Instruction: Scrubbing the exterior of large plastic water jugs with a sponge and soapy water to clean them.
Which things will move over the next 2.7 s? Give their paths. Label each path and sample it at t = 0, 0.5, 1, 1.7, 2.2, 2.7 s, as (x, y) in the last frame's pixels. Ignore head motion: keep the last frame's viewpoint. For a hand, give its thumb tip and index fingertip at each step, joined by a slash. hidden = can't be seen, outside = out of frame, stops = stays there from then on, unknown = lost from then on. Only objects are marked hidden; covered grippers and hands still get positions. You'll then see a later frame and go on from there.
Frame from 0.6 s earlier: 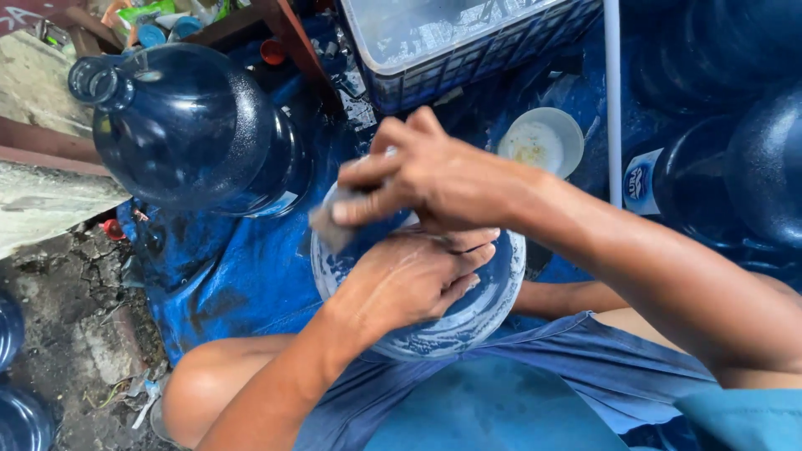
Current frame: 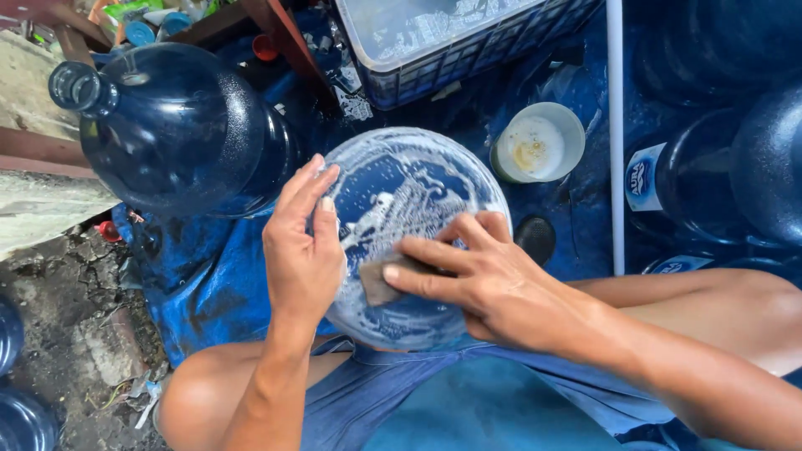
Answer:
soapy blue water jug: (411, 238) (410, 231) (427, 224) (407, 234) (399, 238) (381, 239)
gray-brown sponge: (386, 278) (430, 181) (403, 157) (437, 280) (473, 210) (536, 135)
left hand: (326, 199)/(337, 168) (325, 206)/(336, 168) (351, 203)/(359, 164) (324, 201)/(332, 166) (314, 202)/(322, 169) (296, 215)/(285, 177)
right hand: (468, 288)/(388, 267) (504, 210)/(439, 177) (463, 194)/(413, 152) (513, 276)/(439, 267) (488, 277)/(470, 220) (544, 127)/(527, 121)

